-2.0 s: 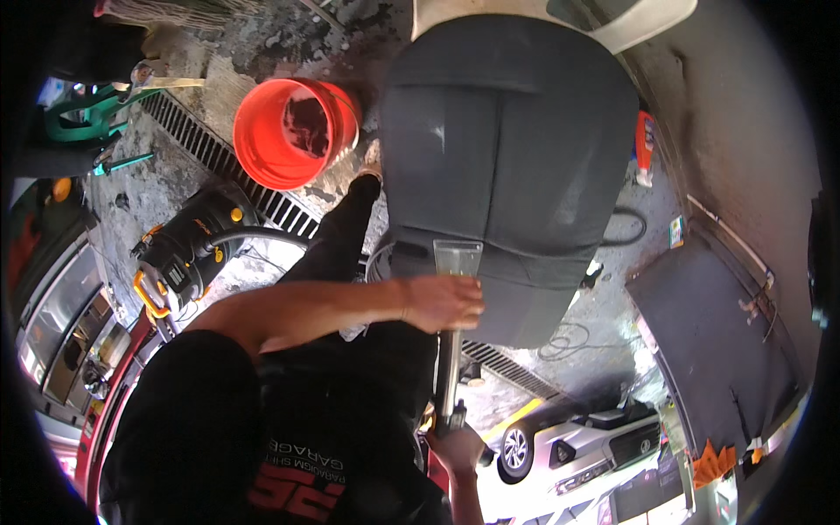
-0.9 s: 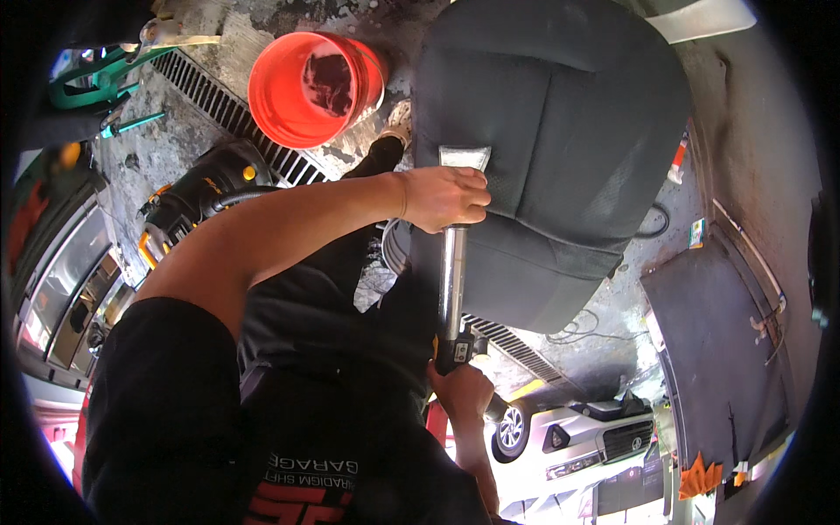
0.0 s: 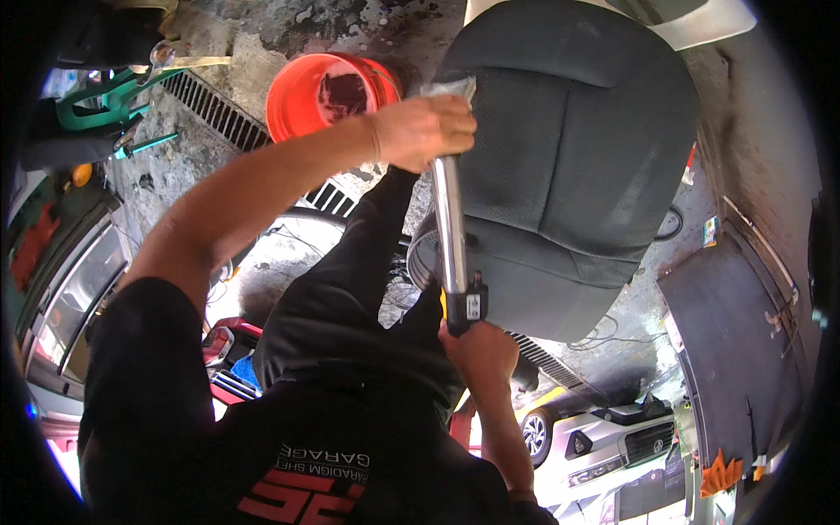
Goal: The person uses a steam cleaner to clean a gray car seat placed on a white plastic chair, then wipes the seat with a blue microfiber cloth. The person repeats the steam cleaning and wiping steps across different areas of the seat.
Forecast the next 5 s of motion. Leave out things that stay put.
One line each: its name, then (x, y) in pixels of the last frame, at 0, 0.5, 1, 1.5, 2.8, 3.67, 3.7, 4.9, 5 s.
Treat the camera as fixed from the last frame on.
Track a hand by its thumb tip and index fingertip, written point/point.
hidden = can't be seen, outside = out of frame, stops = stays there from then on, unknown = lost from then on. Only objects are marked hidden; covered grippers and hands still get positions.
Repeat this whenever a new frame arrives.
metal vacuum wand with clear nozzle: (448, 207) (451, 282) (400, 257) (423, 248) (568, 247) (541, 318) (541, 319) (546, 252) (544, 260)
left hand: (435, 153)/(453, 143) (444, 244)/(452, 236) (394, 210)/(398, 204) (420, 208)/(427, 197) (612, 213)/(600, 207) (583, 287)/(572, 281) (583, 292)/(572, 285) (584, 212)/(573, 208) (582, 220)/(571, 217)
right hand: (442, 325)/(470, 344) (446, 383)/(473, 396) (436, 399)/(455, 383) (439, 378)/(459, 365) (536, 350)/(544, 357) (507, 410)/(516, 412) (507, 414)/(516, 416) (523, 372)/(526, 377) (522, 375)/(525, 380)

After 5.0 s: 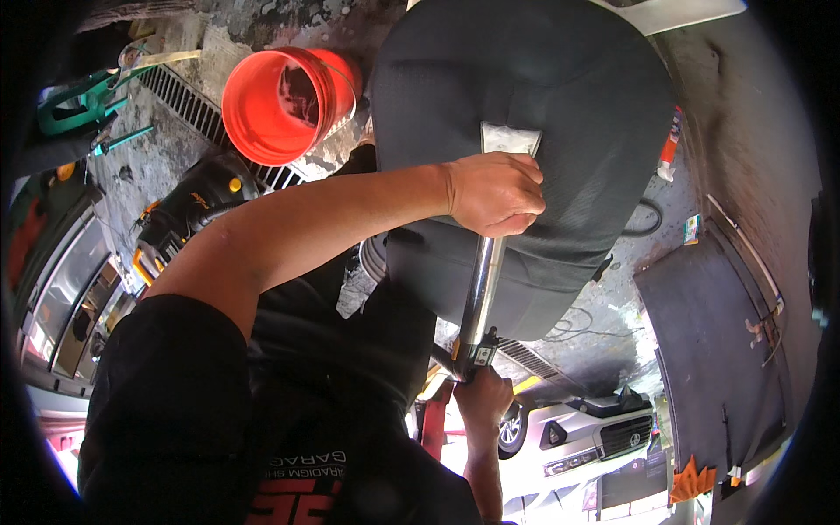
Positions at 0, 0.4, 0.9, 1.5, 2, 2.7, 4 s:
metal vacuum wand with clear nozzle: (488, 261) (477, 288) (469, 314) (482, 357) (607, 178) (549, 289) (451, 310)
left hand: (523, 223)/(511, 219) (509, 256)/(500, 250) (496, 286)/(489, 281) (522, 351)/(514, 338) (673, 124)/(648, 110) (593, 261)/(581, 250) (503, 310)/(498, 300)
right hand: (470, 376)/(472, 381) (452, 387)/(463, 396) (454, 413)/(453, 415) (438, 437)/(449, 437) (561, 322)/(570, 325) (517, 398)/(524, 398) (465, 362)/(483, 344)

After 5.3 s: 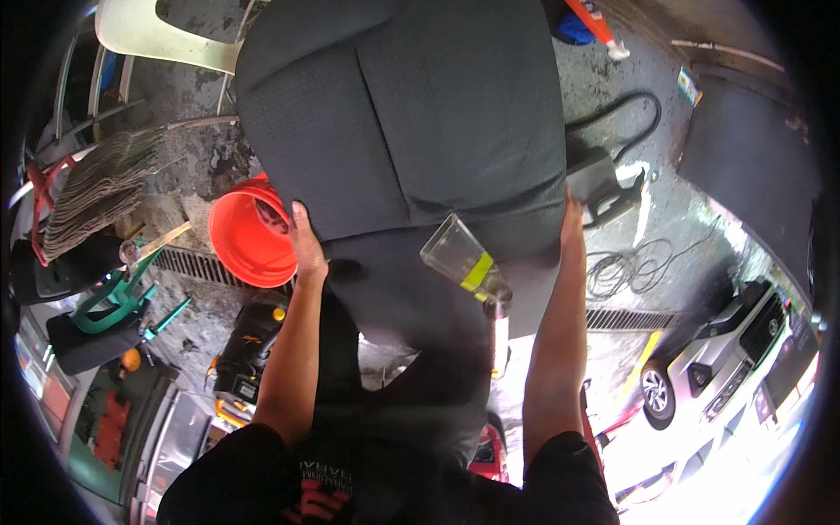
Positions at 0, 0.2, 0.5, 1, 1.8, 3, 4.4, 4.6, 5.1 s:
metal vacuum wand with clear nozzle: (499, 315) (499, 315) (502, 311) (535, 346) (555, 124) (544, 324) (629, 143) (628, 155) (633, 182)
gray car seat cushion: (409, 147) (404, 146) (405, 146) (401, 165) stops
left hand: (292, 200)/(300, 194) (294, 204)/(295, 197) (298, 209)/(261, 201) (541, 308)/(544, 297) (588, 39)/(554, 45) (592, 277)/(563, 276) (608, 74)/(593, 84) (608, 86)/(597, 97) (626, 121)/(612, 134)
right hand: (565, 182)/(553, 184) (563, 249)/(561, 242) (477, 336)/(490, 331) (506, 459)/(500, 401) (526, 286)/(578, 255) (515, 425)/(555, 397) (649, 243)/(653, 210) (642, 251)/(645, 220) (648, 268)/(649, 240)

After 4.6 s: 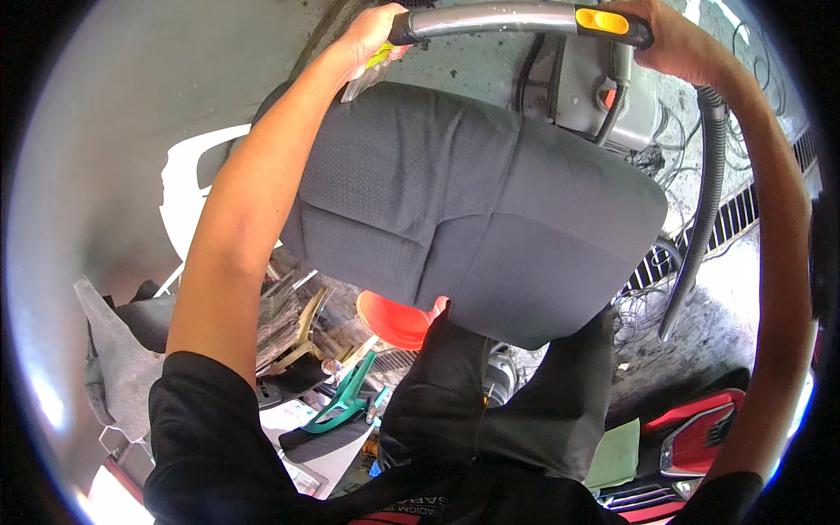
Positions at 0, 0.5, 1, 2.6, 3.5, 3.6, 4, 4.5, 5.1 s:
metal vacuum wand with clear nozzle: (479, 17) (510, 24) (519, 26) (649, 91) (766, 205) (780, 270) (683, 341) (375, 244) (427, 234)
left hand: (402, 13)/(408, 30) (431, 10)/(440, 32) (433, 14)/(445, 27) (611, 67)/(619, 88) (715, 172)/(716, 186) (736, 231)/(733, 245) (699, 281)/(658, 279) (322, 215)/(312, 220) (373, 202)/(370, 210)
right hand: (641, 57)/(596, 25) (678, 66)/(634, 35) (681, 74)/(631, 37) unknown

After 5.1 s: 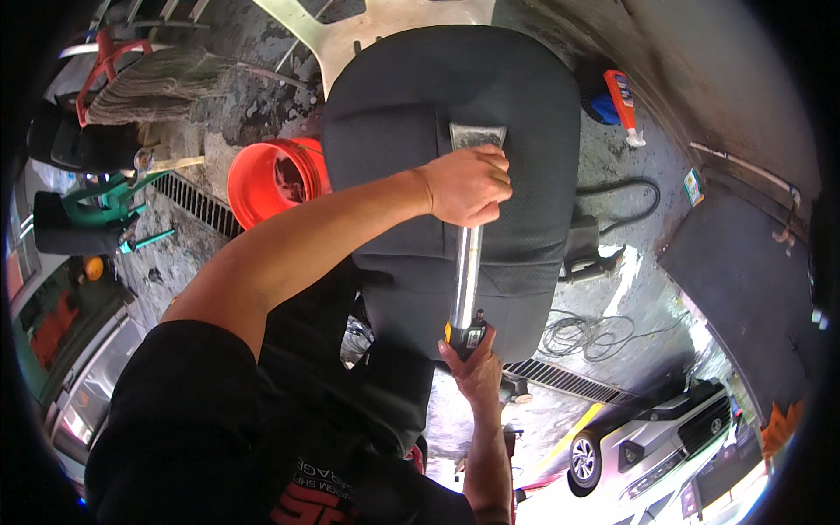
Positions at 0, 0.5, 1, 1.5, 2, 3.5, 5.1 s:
metal vacuum wand with clear nozzle: (470, 249) (470, 280) (467, 314) (460, 345) (455, 265) (445, 324) (496, 296)
left hand: (493, 207)/(480, 202) (494, 243)/(480, 239) (490, 281)/(479, 276) (485, 318)/(477, 310) (489, 221)/(477, 211) (472, 285)/(461, 283) (529, 252)/(514, 250)
right hand: (440, 344)/(482, 325) (441, 369)/(480, 351) (433, 394)/(468, 380) (420, 427)/(457, 412) (432, 370)/(472, 352) (423, 400)/(459, 390) (456, 375)/(493, 366)

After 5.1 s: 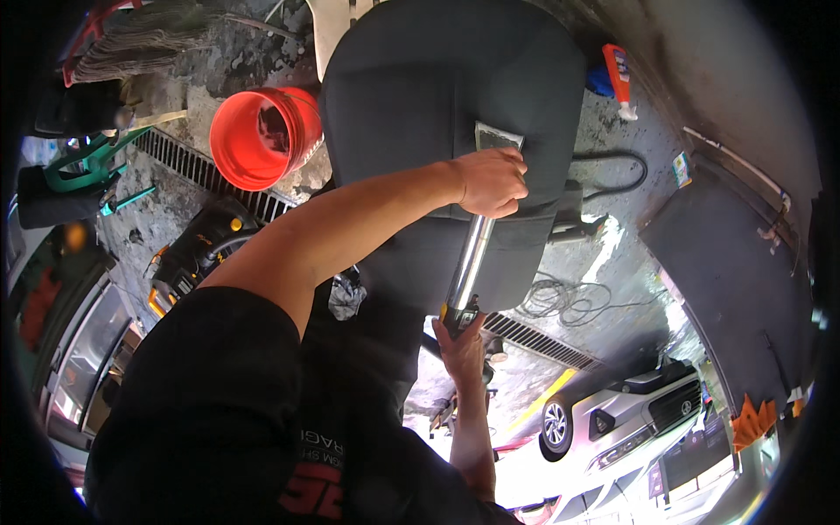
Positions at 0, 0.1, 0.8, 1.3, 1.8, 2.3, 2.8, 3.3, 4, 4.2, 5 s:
metal vacuum wand with clear nozzle: (478, 239) (474, 252) (423, 316) (433, 306) (445, 262) (445, 262) (445, 262) (435, 274) (378, 110) (391, 20) (383, 62)
gray car seat cushion: (453, 151) (453, 151) (453, 151) (457, 142) (450, 131) (394, 115) (366, 109) (380, 103) stops
left hand: (512, 200)/(497, 197) (507, 218)/(494, 214) (445, 291)/(439, 284) (451, 279)/(452, 261) (353, 165)/(347, 148) (279, 170)/(279, 157) (272, 143)/(281, 147) (360, 210)/(378, 171) (413, 106)/(416, 96) (404, 38)/(444, 4) (445, 60)/(422, 61)
right hand: (434, 320)/(470, 313) (427, 329)/(462, 322) (381, 378)/(405, 368) (549, 229)/(534, 225) (547, 196)/(532, 192) (517, 193)/(514, 185) (533, 171)/(538, 164) (407, 298)/(432, 296) (367, 311)/(391, 259) (371, 226)/(428, 199) (395, 271)/(446, 252)

